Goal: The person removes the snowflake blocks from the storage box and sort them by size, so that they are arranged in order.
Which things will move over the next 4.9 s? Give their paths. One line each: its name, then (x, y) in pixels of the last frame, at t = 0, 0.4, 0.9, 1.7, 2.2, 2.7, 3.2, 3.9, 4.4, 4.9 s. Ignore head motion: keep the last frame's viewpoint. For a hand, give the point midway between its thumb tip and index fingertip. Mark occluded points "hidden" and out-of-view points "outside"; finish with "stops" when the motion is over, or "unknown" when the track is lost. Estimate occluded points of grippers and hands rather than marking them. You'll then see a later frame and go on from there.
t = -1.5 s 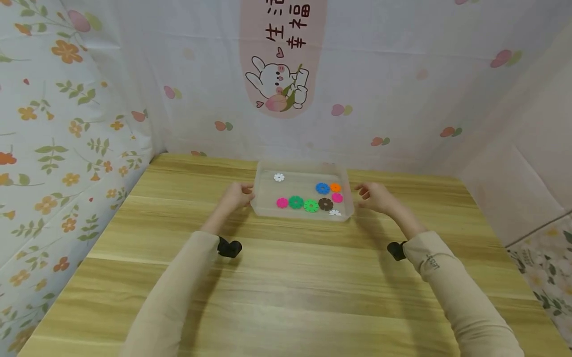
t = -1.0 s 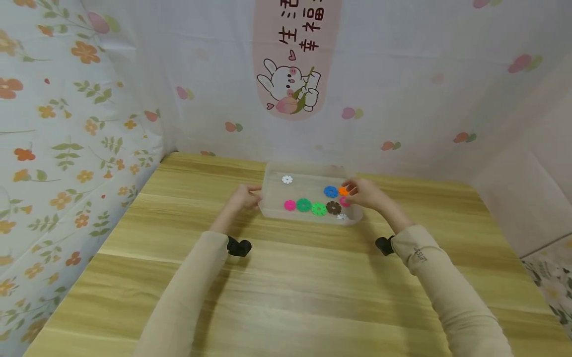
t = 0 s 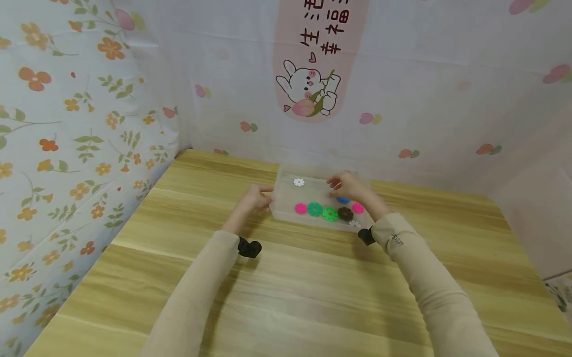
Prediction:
white snowflake block: (299, 182) (299, 182) (299, 182) (299, 184) (298, 185) (299, 185) (302, 184) (310, 189) (312, 198) (306, 209)
right hand: (330, 189) (322, 185) (311, 184) (302, 183) (301, 184) (302, 185) (305, 184) (316, 189) (318, 197) (311, 208)

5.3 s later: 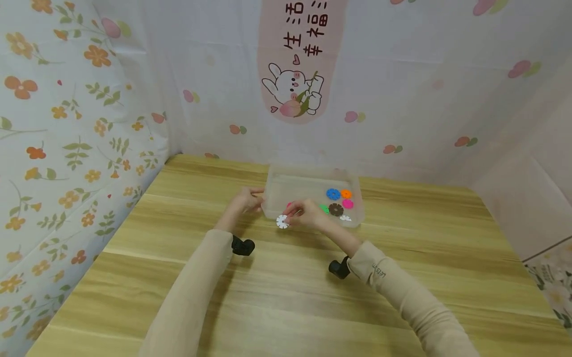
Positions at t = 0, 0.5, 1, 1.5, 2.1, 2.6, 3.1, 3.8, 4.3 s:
white snowflake block: (282, 221) (277, 234) stops
right hand: (288, 220) (281, 233) (282, 232) (283, 230) (290, 220) (298, 203) (298, 202) (294, 208) (294, 207)

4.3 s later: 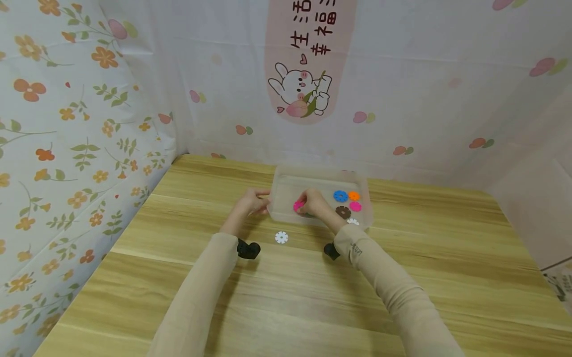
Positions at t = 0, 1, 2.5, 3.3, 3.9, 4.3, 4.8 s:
pink snowflake block: (299, 205) (302, 205) (300, 233) (298, 240) stops
right hand: (301, 208) (306, 205) (304, 234) (301, 242) (300, 241) (305, 238) (315, 227)

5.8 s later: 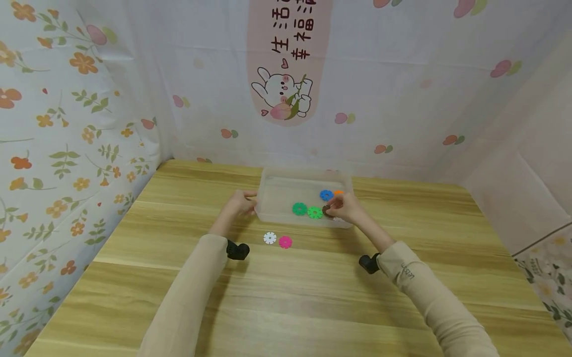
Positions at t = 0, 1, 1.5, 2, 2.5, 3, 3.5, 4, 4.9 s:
white snowflake block: hidden (336, 219) (336, 218) (335, 217) (334, 216) (330, 215) (325, 213) (314, 224) (303, 242)
right hand: (332, 209) (339, 220) unknown

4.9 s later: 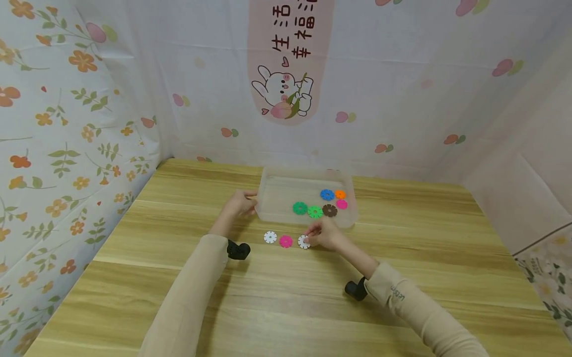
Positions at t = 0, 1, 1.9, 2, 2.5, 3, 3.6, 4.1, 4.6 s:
right hand: (309, 240) (311, 238) (329, 218) (332, 215) (342, 209) (345, 208) (343, 215) (343, 213) (340, 210)

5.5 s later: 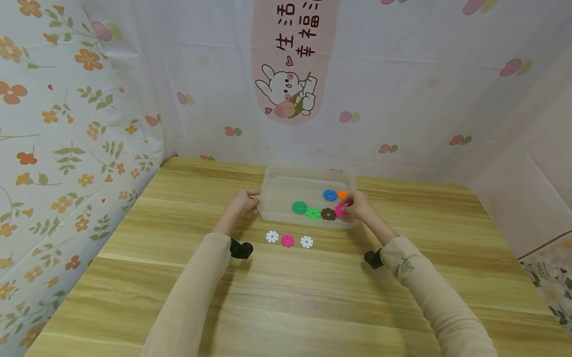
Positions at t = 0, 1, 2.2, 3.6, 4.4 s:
pink snowflake block: (341, 211) (333, 214) (327, 244) stops
right hand: (346, 208) (338, 213) (331, 240) (344, 208) (346, 197)

